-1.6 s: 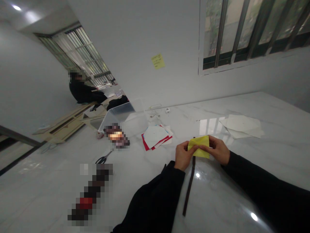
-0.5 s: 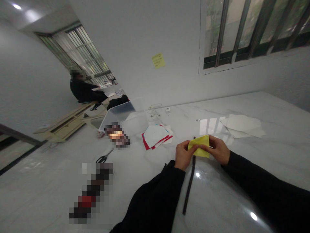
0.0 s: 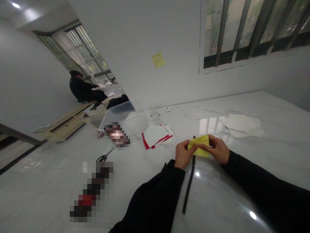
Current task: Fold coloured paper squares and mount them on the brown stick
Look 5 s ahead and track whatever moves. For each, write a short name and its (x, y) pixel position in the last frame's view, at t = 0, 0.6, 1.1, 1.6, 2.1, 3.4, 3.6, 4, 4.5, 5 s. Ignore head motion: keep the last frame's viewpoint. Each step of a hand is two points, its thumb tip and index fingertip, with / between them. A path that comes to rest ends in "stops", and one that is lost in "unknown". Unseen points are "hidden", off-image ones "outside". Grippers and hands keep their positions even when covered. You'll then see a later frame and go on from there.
yellow paper square: (200, 145) (199, 144) (207, 133) (209, 136) (212, 136) (210, 138) (210, 137) (201, 129) (197, 126) (201, 128)
brown stick: (191, 178) (191, 178) (191, 178) (182, 162) (184, 159) (183, 170) (185, 174) (188, 170) stops
left hand: (200, 146)/(198, 145) (199, 144)/(198, 142) (197, 151)/(194, 144) (193, 142)/(194, 139) (196, 144)/(197, 141) (199, 150)/(200, 145) (199, 151)/(201, 146) (196, 147)/(196, 140) (193, 144)/(192, 137) (195, 144)/(194, 138)
right hand: (200, 145)/(199, 141) (200, 146)/(197, 142) (208, 134)/(206, 132) (209, 137)/(209, 135) (211, 135)/(209, 134) (211, 138)/(208, 139) (210, 137)/(208, 138) (215, 128)/(217, 122) (206, 144)/(214, 153) (210, 135)/(210, 134)

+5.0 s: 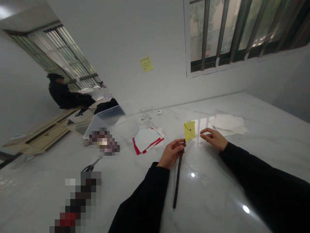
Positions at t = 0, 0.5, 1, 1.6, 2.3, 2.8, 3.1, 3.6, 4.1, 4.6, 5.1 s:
right hand: (199, 136)/(200, 136) (196, 148)/(195, 152) (201, 136)/(202, 122) (200, 147)/(198, 147) (199, 140)/(197, 131) (201, 167)/(199, 172) (198, 140)/(195, 140) (200, 137)/(204, 129) (196, 154)/(195, 157) (199, 140)/(199, 129) (197, 150)/(194, 153)

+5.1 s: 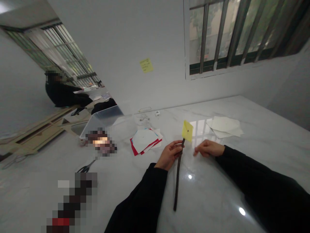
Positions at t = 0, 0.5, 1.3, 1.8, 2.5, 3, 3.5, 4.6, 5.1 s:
yellow paper square: (187, 131) (186, 130) (183, 130) (182, 137) (181, 144) (183, 146) (185, 148) (188, 144) (188, 144)
brown stick: (178, 173) (179, 173) (182, 176) (195, 185) (196, 191) (197, 193) (192, 192) (189, 191) (189, 191)
left hand: (183, 148)/(183, 142) (183, 147)/(182, 141) (182, 147)/(180, 139) (185, 149)/(184, 142) (180, 145)/(181, 141) (183, 146)/(185, 142) (185, 148)/(188, 144) (181, 144)/(180, 142) (174, 140)/(173, 138)
right hand: (195, 151)/(192, 155) (196, 142)/(193, 140) (189, 158)/(187, 162) (187, 167)/(187, 174) (192, 182)/(191, 188) (188, 148)/(187, 150) (188, 149)/(185, 148) (190, 146)/(187, 145) (190, 145)/(188, 143)

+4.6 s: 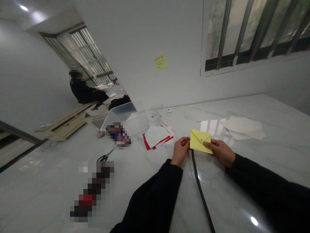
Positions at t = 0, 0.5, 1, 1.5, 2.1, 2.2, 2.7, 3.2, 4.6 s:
yellow paper square: (201, 142) (201, 142) (198, 143) (198, 145) (199, 146) (199, 147) (200, 148) (201, 149) (186, 137)
left hand: (193, 141)/(192, 139) (186, 137)/(185, 134) (198, 142)/(197, 139) (197, 143)/(197, 141) (199, 144)/(198, 140) (199, 145)/(198, 141) (201, 147)/(200, 143) (201, 148)/(200, 144) (182, 139)/(182, 136)
right hand: (203, 143)/(200, 142) (203, 142)/(200, 141) (202, 145)/(198, 142) (202, 145)/(200, 139) (203, 145)/(201, 143) (203, 146)/(201, 144) (202, 148)/(201, 146) (202, 149)/(203, 148) (209, 144)/(207, 140)

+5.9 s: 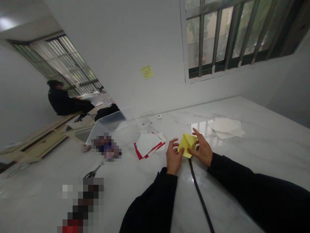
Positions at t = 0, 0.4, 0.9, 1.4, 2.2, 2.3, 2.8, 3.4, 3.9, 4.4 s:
yellow paper square: (187, 145) (188, 145) (186, 144) (188, 143) (189, 143) (188, 143) (187, 142) (185, 142) (171, 143) (146, 142)
left hand: (185, 149)/(178, 140) (182, 149)/(177, 140) (176, 145)/(173, 147) (177, 147)/(178, 145) (176, 149)/(181, 144) (176, 149)/(179, 141) (177, 146)/(174, 138) (173, 143)/(171, 135) (163, 139)/(164, 134) (162, 146)/(155, 139)
right hand: (190, 148)/(194, 129) (195, 143)/(195, 131) (195, 143)/(193, 145) (195, 142)/(193, 135) (195, 142)/(193, 135) (195, 142)/(193, 135) (197, 139)/(195, 135) (196, 140)/(195, 137) (194, 142)/(192, 142) (191, 147)/(189, 147)

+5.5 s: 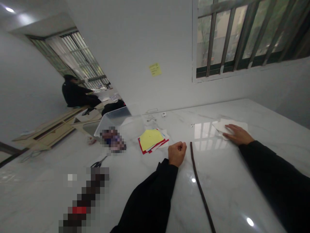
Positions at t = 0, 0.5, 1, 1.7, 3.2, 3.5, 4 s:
white paper square: (232, 127) (224, 131) (199, 140) (197, 143) (197, 148) stops
left hand: (185, 143)/(180, 152) (185, 143)/(183, 150) (185, 141)/(182, 135) (189, 144)/(187, 139) (193, 146)/(193, 149) stops
right hand: (225, 132)/(225, 125) (222, 127)/(222, 125) unknown

